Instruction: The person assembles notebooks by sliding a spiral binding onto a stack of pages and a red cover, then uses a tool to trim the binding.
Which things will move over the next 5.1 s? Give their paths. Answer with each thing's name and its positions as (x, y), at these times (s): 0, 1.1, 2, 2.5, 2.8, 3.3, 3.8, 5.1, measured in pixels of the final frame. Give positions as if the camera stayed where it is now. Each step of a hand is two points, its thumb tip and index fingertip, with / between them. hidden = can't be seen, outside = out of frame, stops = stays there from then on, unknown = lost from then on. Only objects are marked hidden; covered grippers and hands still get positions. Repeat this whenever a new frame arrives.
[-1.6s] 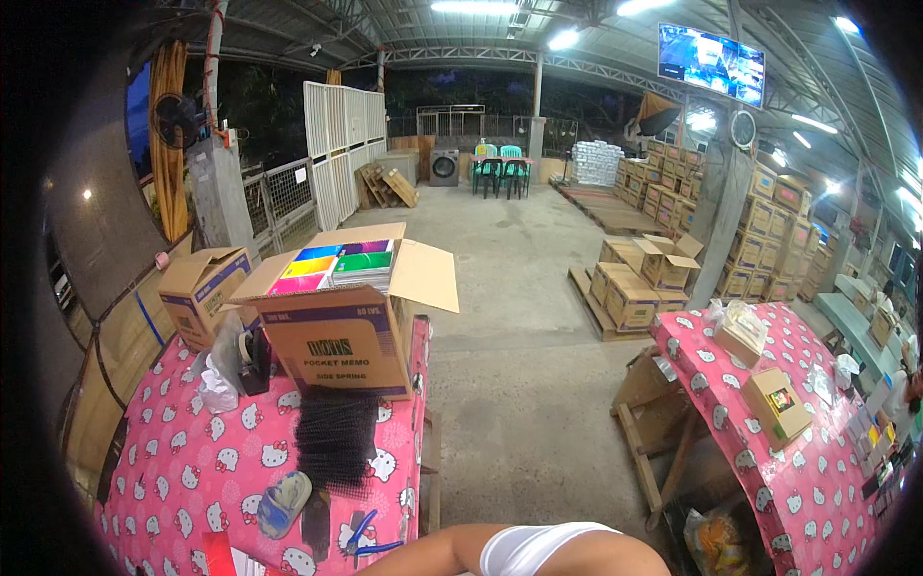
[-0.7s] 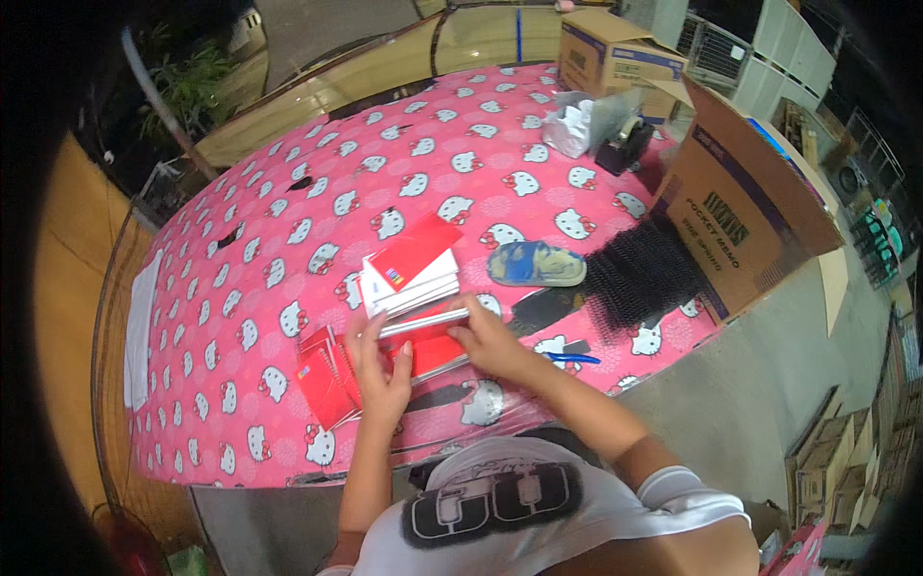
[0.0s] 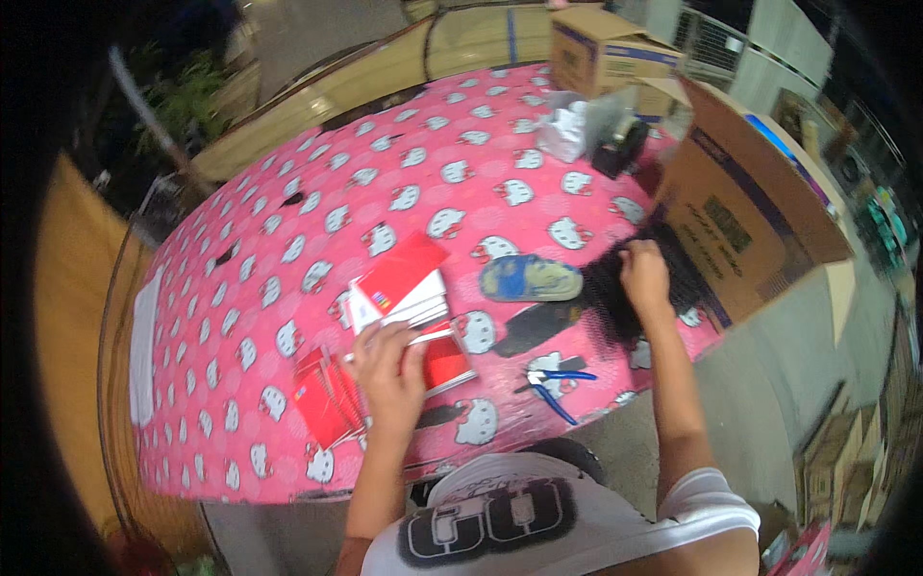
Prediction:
blue and yellow slipper: (531, 279) (531, 279) (510, 281) (492, 301) (513, 279) (441, 320) (509, 231) (502, 282)
blue-handled cutting pliers: (551, 387) (551, 387) (551, 387) (551, 387) (551, 387) (551, 387) (551, 387) (444, 419)
red-covered notebook: (421, 341) (417, 345) (436, 353) (444, 353) (444, 352) (448, 355) (451, 351) (384, 352)
black spiral coil: hidden (455, 332) (469, 342) (468, 350) (461, 351) (473, 355) (439, 345) (377, 357)
left hand: (422, 344)/(411, 336) (436, 348)/(420, 334) (447, 357)/(426, 343) (460, 358)/(438, 341) (448, 356)/(421, 320) (408, 353)/(395, 324) (410, 348)/(397, 337) (396, 387)/(389, 389)
right hand: (625, 252)/(629, 251) (470, 336)/(461, 321) (531, 282)/(544, 264) (528, 309)/(513, 287) (504, 315)/(493, 287) (479, 308)/(470, 284) (536, 258)/(542, 239) (451, 402)/(432, 402)

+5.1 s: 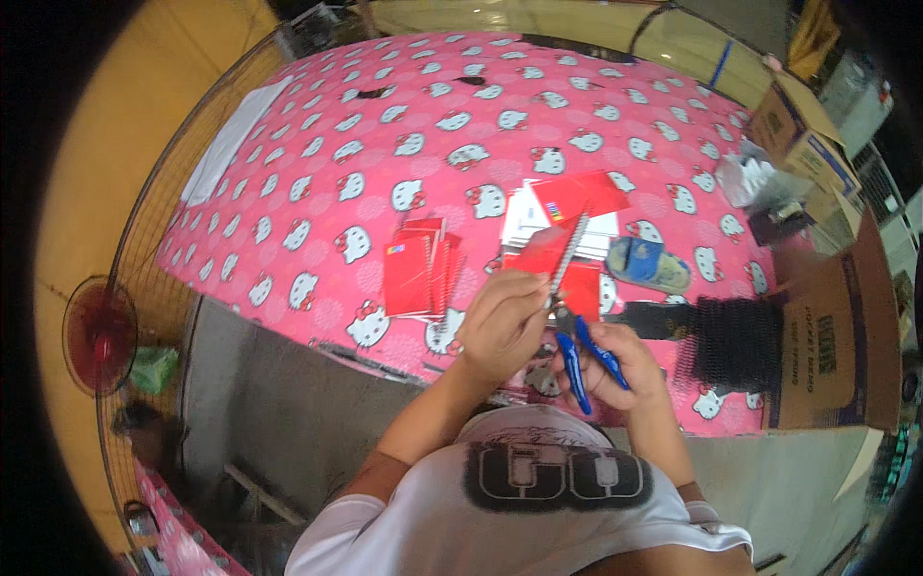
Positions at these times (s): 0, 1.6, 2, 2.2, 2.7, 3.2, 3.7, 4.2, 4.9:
blue-handled cutting pliers: (580, 351) (629, 381) stops
red-covered notebook: (549, 256) (405, 261) stops
red-covered notebook: (580, 289) (566, 281) (552, 285) (553, 284) (559, 286) (580, 287) (585, 288) (585, 291) (582, 284)
black spiral coil: (568, 256) (428, 258) stops
black spiral coil: hidden hidden hidden hidden hidden hidden (694, 339) (630, 264) (632, 293)
left hand: (535, 296)/(536, 293) (458, 264)/(457, 261) (504, 269)/(502, 251) (514, 274)/(516, 239) (526, 290)/(529, 257) (571, 285)/(566, 275) (577, 288)/(574, 271) (586, 294)/(578, 280) (584, 291)/(577, 276)
right hand: (580, 340)/(553, 329) (510, 306)/(497, 295) (518, 312)/(509, 288) (588, 285)/(611, 240) (564, 295)/(583, 281) (673, 323)/(694, 317) (690, 311)/(698, 296) (623, 279)/(625, 266) (616, 300)/(610, 280)

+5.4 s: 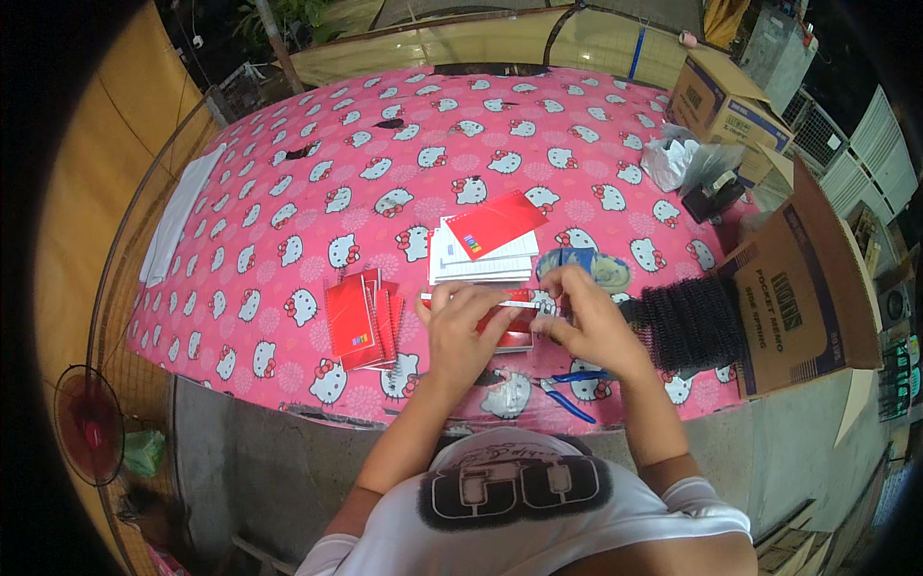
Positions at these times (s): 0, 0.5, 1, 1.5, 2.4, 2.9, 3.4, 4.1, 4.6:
blue and yellow slipper: (584, 268) (584, 268) (582, 258) (632, 292) (554, 273) (596, 252) (595, 264) stops
red-covered notebook: (502, 308) (498, 308) (509, 313) (513, 312) (539, 316) (552, 319) (570, 372) (565, 375) (388, 309)
loose red cover sheet: (495, 225) (495, 225) (495, 225) (495, 225) (495, 225) (495, 225) (495, 225) (495, 225) (463, 239)
black spiral coil: (558, 307) (537, 309) (558, 315) (546, 315) (559, 312) (561, 305) (544, 371) (570, 368) (382, 278)
left hand: (513, 313)/(505, 297) (508, 319)/(504, 299) (522, 321)/(510, 298) (532, 319)/(520, 291) (499, 299)/(490, 266) (506, 312)/(503, 295) (534, 360)/(534, 345) (553, 382)/(549, 355) (344, 307)/(335, 299)
right hand: (545, 307)/(546, 298) (530, 311)/(541, 301) (608, 284)/(612, 266) (597, 313)/(590, 280) (582, 301)/(572, 267) (611, 279)/(622, 259) (588, 320)/(582, 300) (601, 340)/(603, 322) (497, 268)/(496, 252)

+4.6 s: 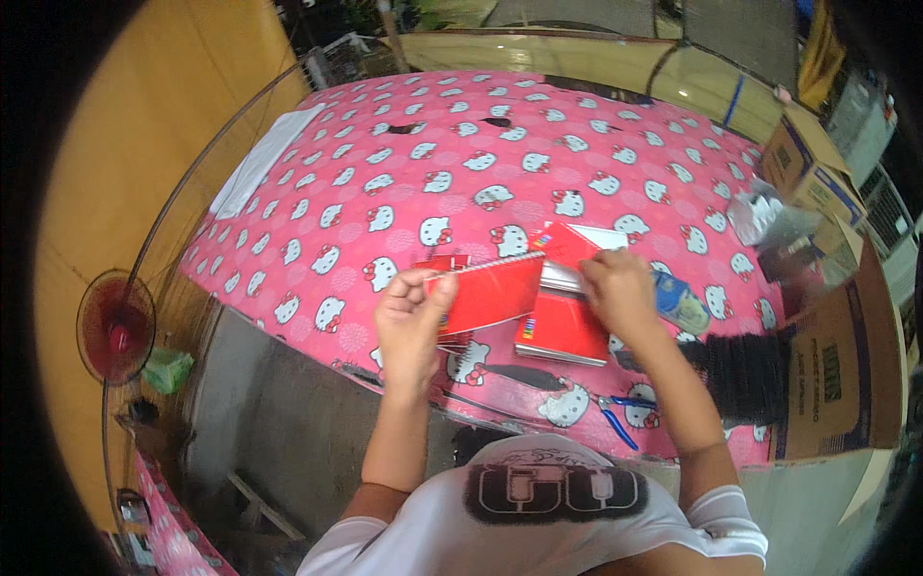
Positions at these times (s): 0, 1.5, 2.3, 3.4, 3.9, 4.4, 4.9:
blue-handled cutting pliers: (620, 413) (557, 360) (661, 397) stops
red-covered notebook: (489, 294) (521, 285) (443, 301) stops
red-covered notebook: (564, 325) (564, 325) (564, 325) (564, 326) (573, 325) (591, 315) (587, 314)
loose red cover sheet: (567, 246) (604, 246) stops
black spiral coil: (487, 264) (539, 277) (464, 301) stops
black spiral coil: hidden hidden hidden hidden hidden (689, 364) (644, 324)
left hand: (447, 281)/(438, 272) (523, 321)/(518, 313) (459, 264)/(447, 246) (527, 305)/(528, 291) (551, 323)/(552, 295) (587, 319)/(583, 307) (587, 320)/(586, 303)
right hand: (586, 282)/(588, 266) (568, 363)/(552, 347) (545, 357)/(539, 332) (543, 367)/(537, 342) (582, 335)/(595, 321) (685, 355)/(694, 355) (640, 337)/(638, 320)

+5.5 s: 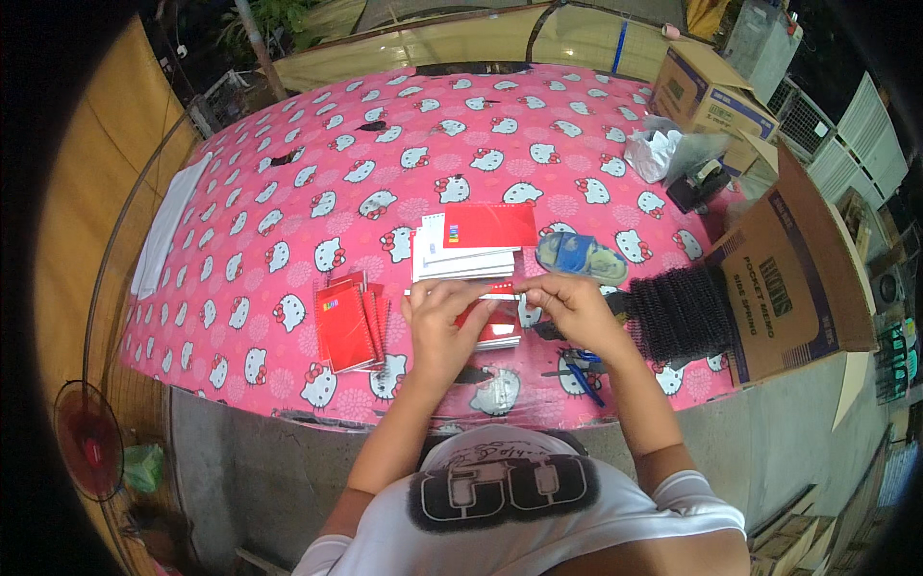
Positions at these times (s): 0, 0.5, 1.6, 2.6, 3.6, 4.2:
blue and yellow slipper: (581, 256) (581, 256) (589, 268) (570, 253) (562, 258) (562, 258)
blue-handled cutting pliers: (580, 370) (580, 370) (580, 370) (580, 370) (507, 378) (572, 379)
red-covered notebook: (477, 301) (476, 304) (506, 315) (455, 268) (455, 283) (335, 313)
black spiral coil: (538, 294) (519, 300) (527, 311) (463, 260) (485, 281) (358, 305)
left hand: (490, 307)/(483, 289) (488, 312)/(484, 292) (507, 317)/(497, 275) (443, 297)/(435, 283) (462, 323)/(457, 320) (321, 328)/(314, 340)
right hand: (525, 308)/(523, 296) (508, 306)/(515, 290) (578, 301)/(570, 269) (581, 296)/(597, 274) (516, 354)/(487, 356) (499, 365)/(493, 339)

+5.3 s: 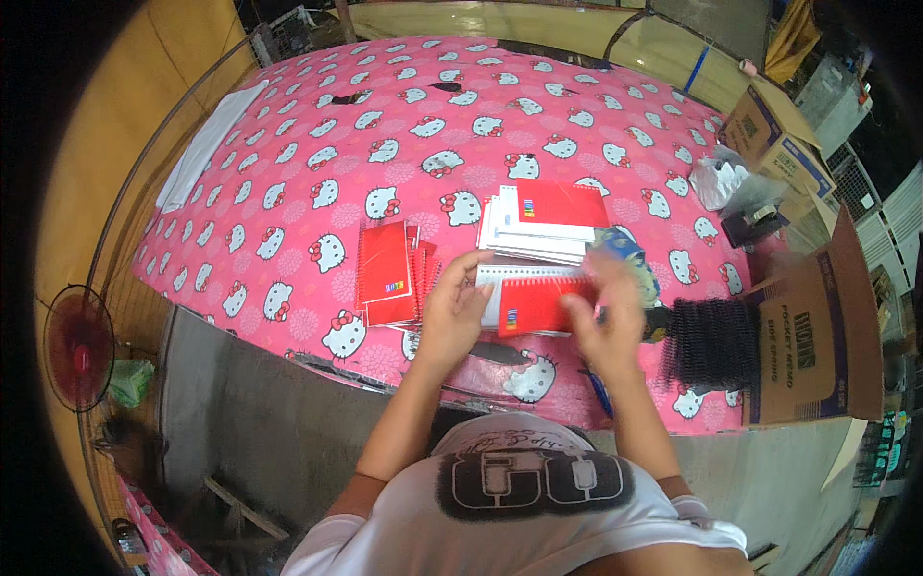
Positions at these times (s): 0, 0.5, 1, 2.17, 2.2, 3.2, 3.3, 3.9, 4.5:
blue and yellow slipper: (632, 259) (632, 259) (632, 259) (632, 259) (632, 259) (632, 259) (632, 259) (632, 259) (644, 242)
red-covered notebook: (537, 301) (541, 283) (551, 286) (571, 297) (571, 296) (562, 289) (562, 290) (561, 291) (567, 299)
black spiral coil: hidden hidden hidden (626, 298) (624, 303) (592, 295) (582, 295) (584, 295) (601, 311)
left hand: (496, 285)/(493, 252) (496, 279)/(490, 238) (538, 289)/(537, 260) (566, 299)/(561, 287) (566, 298)/(561, 287) (561, 302)/(563, 283) (559, 302)/(562, 283) (561, 303)/(562, 284) (572, 311)/(567, 289)
right hand: (565, 302)/(579, 266) (565, 281)/(586, 258) (542, 298)/(561, 279) (611, 304)/(614, 287) (609, 306)/(612, 290) (581, 299)/(598, 288) (578, 302)/(594, 292) (582, 301)/(590, 298) (645, 275)/(658, 261)

